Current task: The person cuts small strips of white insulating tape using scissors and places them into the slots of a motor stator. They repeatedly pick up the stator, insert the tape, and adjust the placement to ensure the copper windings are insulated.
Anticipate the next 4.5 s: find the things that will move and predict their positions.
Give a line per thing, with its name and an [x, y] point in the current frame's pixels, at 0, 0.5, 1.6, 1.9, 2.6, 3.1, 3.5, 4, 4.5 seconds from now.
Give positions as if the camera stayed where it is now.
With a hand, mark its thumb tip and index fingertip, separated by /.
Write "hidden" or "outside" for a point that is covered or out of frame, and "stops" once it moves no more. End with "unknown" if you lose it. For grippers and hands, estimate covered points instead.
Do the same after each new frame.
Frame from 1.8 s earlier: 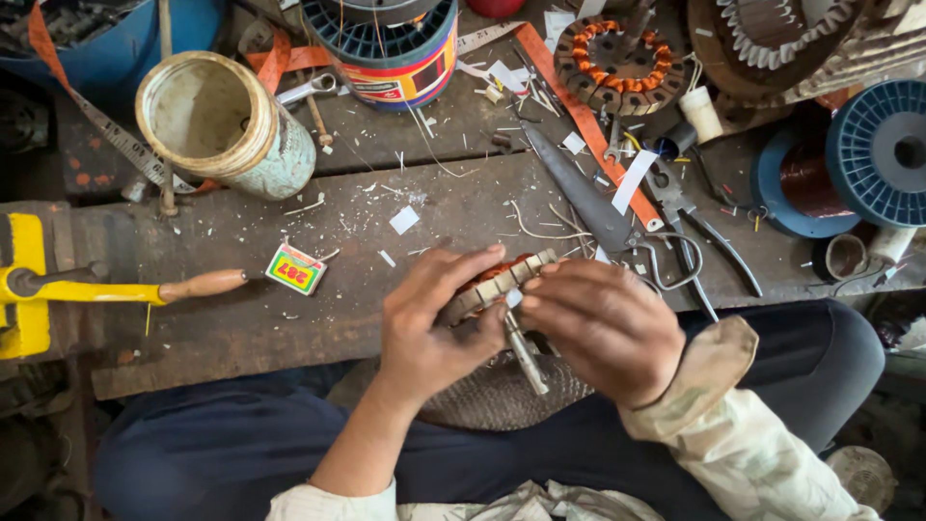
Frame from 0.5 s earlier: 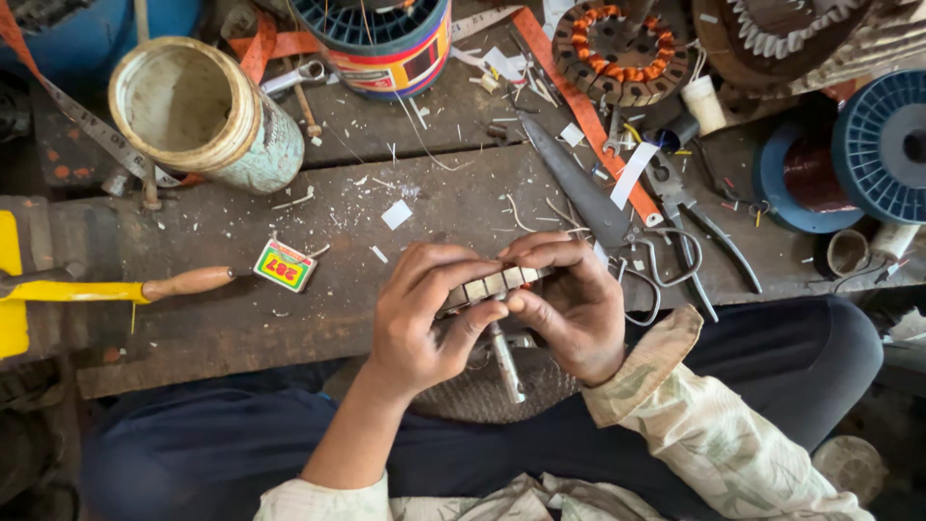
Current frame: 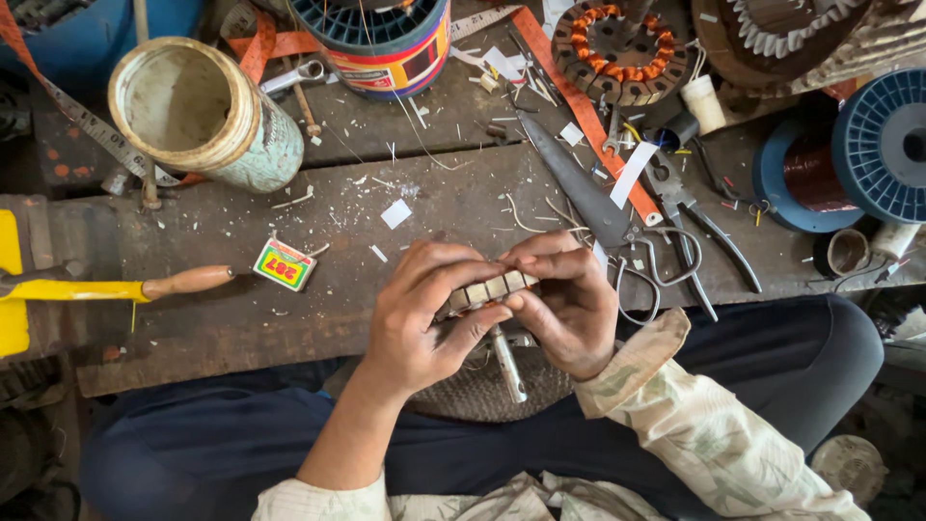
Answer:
copper-wound stator with steel shaft: [488, 291] [498, 319] [483, 307] [480, 294] [450, 274] [457, 274] [459, 277] [451, 257] [450, 249]
left hand: [510, 313]/[490, 270] [524, 341]/[505, 299] [484, 325]/[483, 284] [481, 312]/[482, 273] [459, 303]/[459, 239] [464, 294]/[473, 248] [465, 297]/[474, 253] [445, 280]/[441, 271] [436, 257]/[428, 244]
right hand: [512, 302]/[529, 268] [522, 330]/[546, 293] [498, 313]/[505, 310] [495, 302]/[501, 300] [475, 295]/[489, 277] [494, 284]/[497, 275] [511, 282]/[497, 276] [483, 283]/[477, 267] [491, 285]/[480, 259]

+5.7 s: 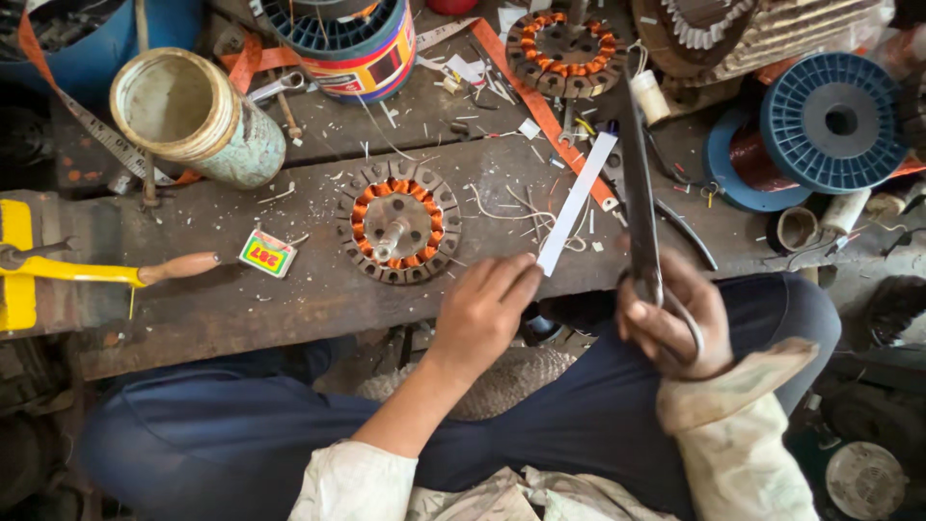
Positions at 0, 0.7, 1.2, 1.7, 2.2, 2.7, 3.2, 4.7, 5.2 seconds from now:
large metal scissors: [644, 239] [615, 338] [569, 339] [565, 337] [561, 337] [562, 211] [570, 214] stops
small white insulating piece: hidden hidden hidden hidden [505, 238] [509, 304] [506, 309] hidden [514, 320]
left hand: [523, 287]/[534, 266] [531, 260]/[533, 245] [515, 244]/[514, 231] [507, 245]/[508, 233] [499, 246]/[498, 235] [508, 313]/[506, 291] [496, 318]/[494, 308] [518, 332]/[507, 307] [510, 322]/[511, 314]
right hand: [636, 312]/[628, 244] [650, 399]/[585, 341] [563, 411]/[551, 347] [558, 401]/[551, 342] [554, 392]/[547, 336] [580, 265]/[581, 215] [519, 329]/[514, 310] [531, 332]/[521, 314] [521, 334]/[523, 318]

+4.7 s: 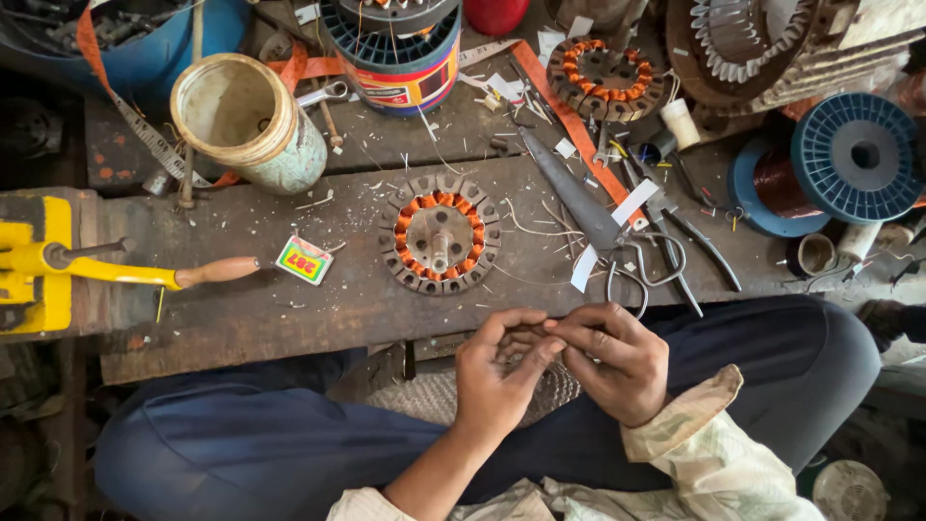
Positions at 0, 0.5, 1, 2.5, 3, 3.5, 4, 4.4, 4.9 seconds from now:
copper-wound stator with steel shaft: [440, 234] [440, 234] [440, 234] [449, 254] [452, 268] [461, 274] [469, 275] [473, 276] [479, 269]
small white insulating piece: hidden [549, 331] [549, 332] [482, 249] [472, 272] [477, 272] [483, 274] hidden hidden
left hand: [554, 343]/[542, 318] [543, 333]/[543, 326] [543, 333]/[541, 327] [454, 273]/[421, 242] [459, 284]/[430, 255] [469, 286]/[441, 262] [479, 286]/[452, 261] [483, 287]/[458, 262] [490, 279]/[464, 256]
right hand: [568, 343]/[561, 326] [558, 346]/[563, 330] [556, 342]/[566, 326] [498, 271]/[494, 248] [491, 294]/[482, 270] [493, 285]/[489, 270] [496, 290]/[494, 274] [501, 285]/[498, 271] [511, 297]/[496, 263]

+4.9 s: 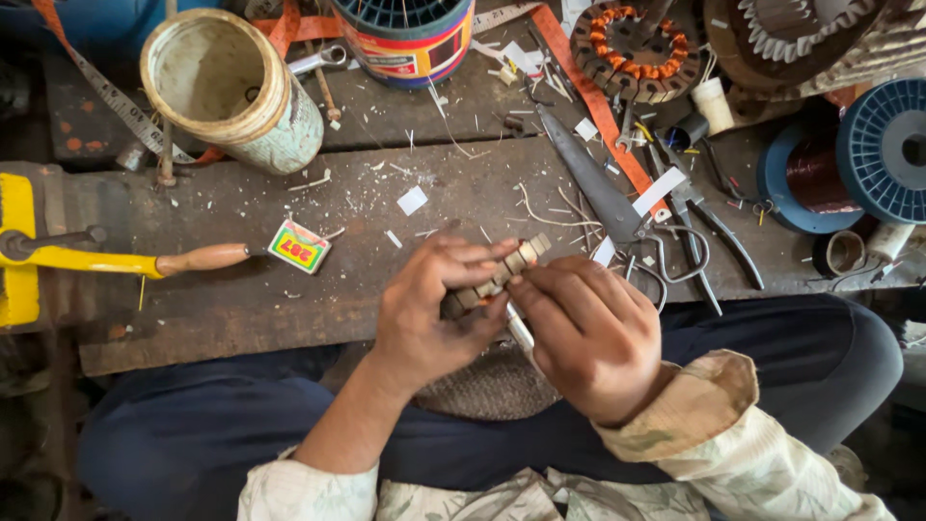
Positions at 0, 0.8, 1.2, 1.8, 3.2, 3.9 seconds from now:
copper-wound stator with steel shaft: [495, 278] [470, 273] [472, 284] [478, 301] [473, 301] [470, 254]
left hand: [506, 289]/[480, 267] [490, 293]/[463, 246] [493, 294]/[470, 260] [503, 315]/[483, 272] [485, 311]/[483, 273] [480, 274]/[452, 225]
right hand: [530, 313]/[517, 278] [499, 290]/[498, 240] [501, 292]/[501, 250] [502, 307]/[510, 268] [490, 307]/[498, 299] [519, 262]/[532, 217]

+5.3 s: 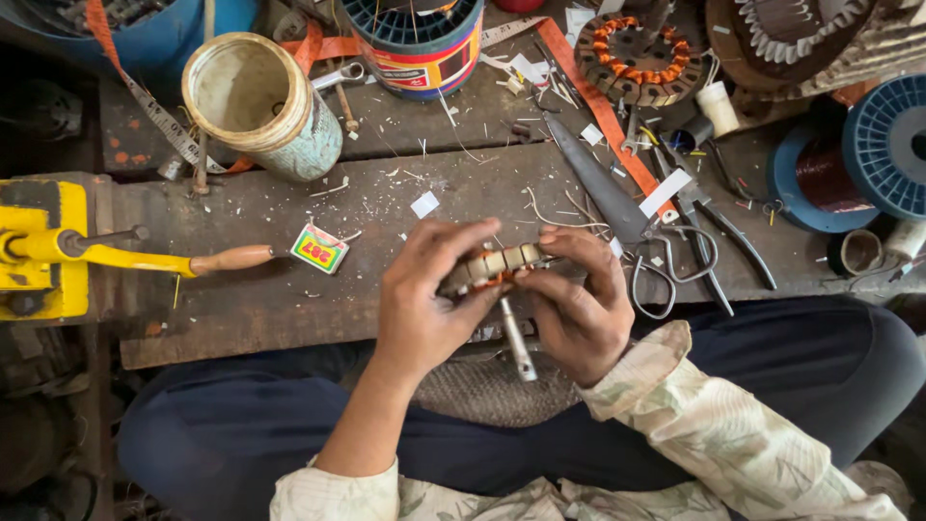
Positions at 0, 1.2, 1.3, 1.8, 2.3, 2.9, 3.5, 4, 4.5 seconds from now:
copper-wound stator with steel shaft: [495, 269] [496, 266] [495, 266] [495, 266] [495, 264] [498, 263] [492, 249] [480, 228] [484, 222]
left hand: [500, 285]/[495, 229] [494, 281]/[471, 275] [494, 284]/[476, 281] [491, 279]/[482, 273] [482, 281]/[477, 277] [476, 276]/[475, 268] [473, 265]/[468, 258] [466, 203]/[451, 183] [571, 311]/[596, 279]
right hand: [530, 285]/[527, 275] [544, 305]/[521, 278] [539, 305]/[520, 281] [532, 297]/[519, 279] [530, 294]/[516, 278] [529, 290]/[515, 279] [525, 287]/[507, 263] [673, 272]/[688, 227] [636, 291]/[660, 222]

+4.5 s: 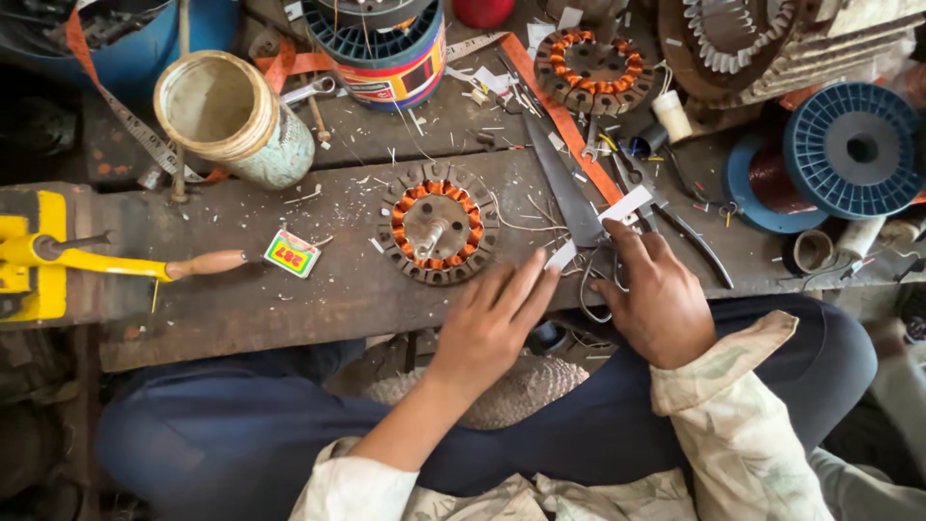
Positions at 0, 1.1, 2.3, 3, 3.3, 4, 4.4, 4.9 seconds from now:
large metal scissors: [583, 224] [587, 353] [572, 353] [584, 228] [575, 228] stops
long white insulating strip: [611, 216] [591, 231] [569, 268] stops
small white insulating piece: hidden hidden [516, 272] [548, 293] [546, 290] [554, 314] stops
left hand: [528, 306]/[549, 274] [536, 255]/[535, 240] [517, 279]/[513, 253] [535, 300]/[531, 289] [532, 298]/[533, 285] [545, 314]/[548, 307] [534, 320]/[534, 316] [559, 333]/[550, 307]
right hand: [593, 287]/[611, 221] [583, 424]/[568, 347] [567, 410]/[568, 342] [602, 276]/[610, 222] [581, 291]/[584, 251] [563, 325]/[567, 317] [559, 328]/[563, 319] [574, 323]/[579, 310]

